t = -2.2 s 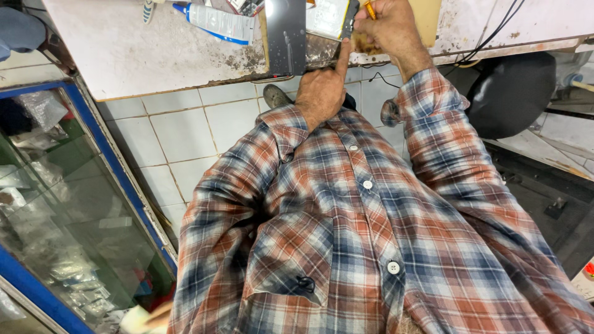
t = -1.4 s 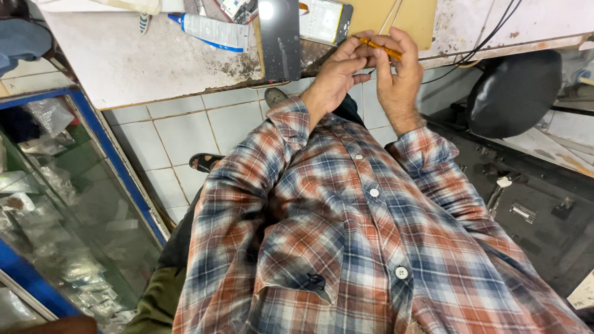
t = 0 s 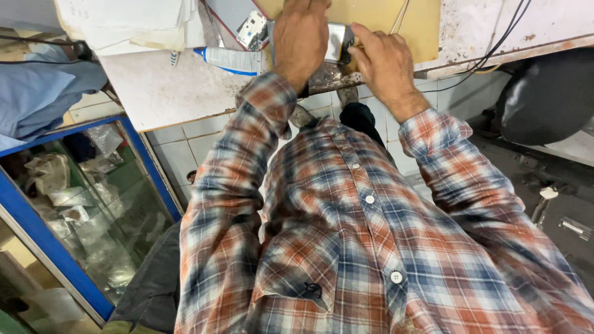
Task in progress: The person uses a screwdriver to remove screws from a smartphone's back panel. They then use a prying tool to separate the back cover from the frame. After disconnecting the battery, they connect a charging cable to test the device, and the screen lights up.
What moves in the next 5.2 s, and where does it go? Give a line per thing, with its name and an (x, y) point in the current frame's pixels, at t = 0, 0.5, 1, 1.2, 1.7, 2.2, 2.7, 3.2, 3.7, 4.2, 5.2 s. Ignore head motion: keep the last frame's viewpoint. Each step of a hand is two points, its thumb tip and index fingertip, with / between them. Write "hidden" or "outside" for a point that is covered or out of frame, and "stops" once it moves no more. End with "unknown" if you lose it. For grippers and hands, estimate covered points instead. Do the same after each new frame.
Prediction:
orange precision screwdriver: hidden hidden (398, 43) (382, 45) (358, 58) (357, 58) (362, 66) (366, 73) (362, 75) (365, 77) (360, 47)
right hand: (354, 52)/(355, 26) (356, 45)/(359, 20) (394, 42)/(411, 18) (381, 46)/(393, 22) (357, 59)/(359, 39) (357, 60)/(358, 41) (339, 54)/(349, 43) (367, 72)/(382, 43) (363, 76)/(377, 48) (364, 77)/(378, 52) (357, 49)/(366, 29)

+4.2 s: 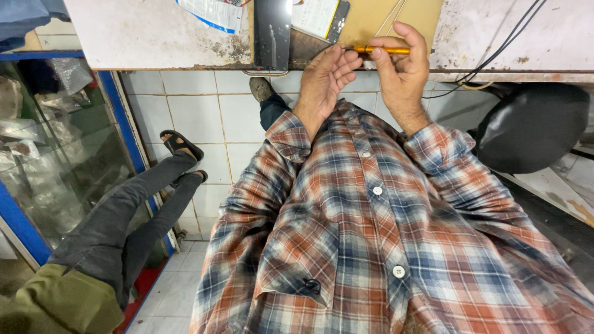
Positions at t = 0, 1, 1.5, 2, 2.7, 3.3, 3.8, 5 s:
orange precision screwdriver: (378, 50) (378, 16) (371, 9) (370, 5) hidden hidden hidden hidden
left hand: (334, 49)/(344, 47) (345, 27)/(356, 13) (350, 25)/(358, 10) (351, 24)/(359, 7) (324, 4)/outside unknown
right hand: (377, 50)/(397, 25) (374, 18)/outside (370, 9)/outside (368, 7)/outside (353, 4)/outside (355, 8)/outside (353, 4)/outside unknown

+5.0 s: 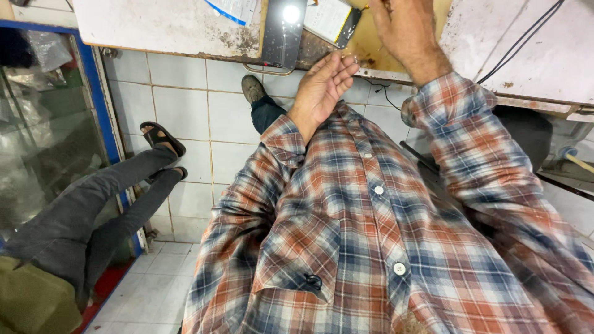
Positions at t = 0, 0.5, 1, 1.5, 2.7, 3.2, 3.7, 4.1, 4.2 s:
orange precision screwdriver: hidden (383, 44) (383, 45) (382, 47) (373, 12) (372, 22) (368, 21) (357, 19) (357, 16)
left hand: (332, 57)/(341, 56) (331, 41)/(340, 38) (334, 40)/(342, 37) (334, 40)/(344, 37) (351, 34)/(358, 14) (354, 43)/(361, 23) stops

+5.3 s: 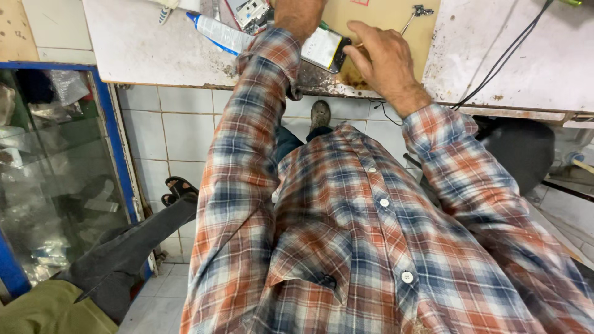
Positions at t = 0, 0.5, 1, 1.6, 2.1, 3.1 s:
orange precision screwdriver: hidden hidden (390, 32) (386, 53) (384, 56) (377, 45)
right hand: (347, 48)/(352, 22) (346, 52)/(346, 23) (386, 25)/outside (384, 56)/(405, 32) (380, 58)/(395, 39) (375, 46)/(387, 27)

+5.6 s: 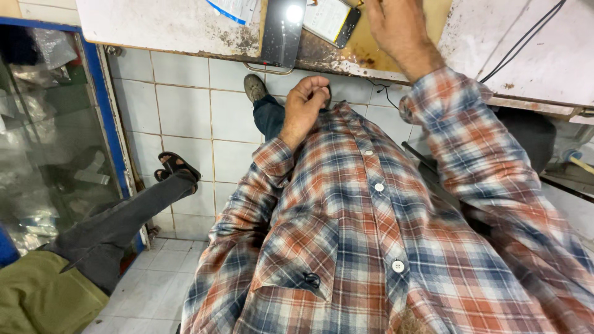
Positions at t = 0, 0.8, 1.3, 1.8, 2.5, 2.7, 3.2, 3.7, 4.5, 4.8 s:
orange precision screwdriver: hidden hidden hidden hidden (385, 1) (385, 1) (385, 1) outside stops
black phone screen panel: (282, 31) (282, 31) (282, 31) (278, 28) (294, 23) (303, 26) (342, 31) (343, 29) (328, 40) (331, 35)
left hand: (323, 92)/(326, 84) (280, 75)/(281, 67) (271, 72)/(261, 67) (265, 65)/(257, 64) (286, 68)/(279, 62) (299, 69)/(300, 61) (340, 52)/(342, 55) (345, 52)/(344, 57) (345, 51)/(349, 51) (345, 52)/(348, 54)

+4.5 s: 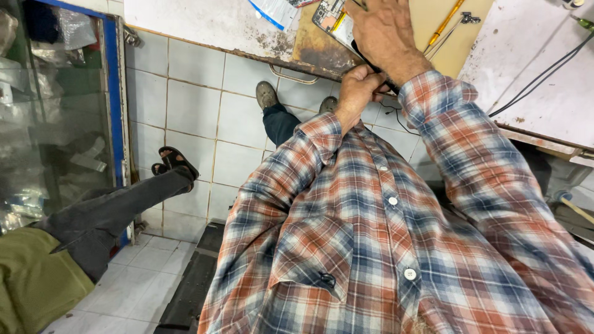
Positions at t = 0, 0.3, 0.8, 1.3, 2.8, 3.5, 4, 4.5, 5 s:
orange precision screwdriver: (445, 23) (445, 23) (441, 30) (460, 35) stops
black phone screen panel: (371, 63) (376, 59) (395, 56) (412, 41) hidden (418, 60) (418, 60) (418, 60) (416, 75)
black charging cable: (522, 94) (522, 94) (522, 94) (522, 94) (430, 148) (440, 156) (441, 150) (472, 150) (484, 145)
left hand: (382, 74)/(386, 75) (382, 76)/(385, 77) (380, 76)/(378, 82) (373, 65)/(370, 70) (329, 91)/(334, 96) (364, 124)/(368, 128) (378, 133)/(377, 139) (356, 88)/(353, 77) (365, 70)/(360, 80)
right hand: (363, 19)/(350, 3) (368, 20)/(364, 10) (438, 41)/(439, 24) (468, 87)/(469, 88) (475, 141)/(465, 149) (348, 114)/(344, 91) (353, 104)/(353, 89) (414, 62)/(416, 60) (394, 69)/(398, 66)

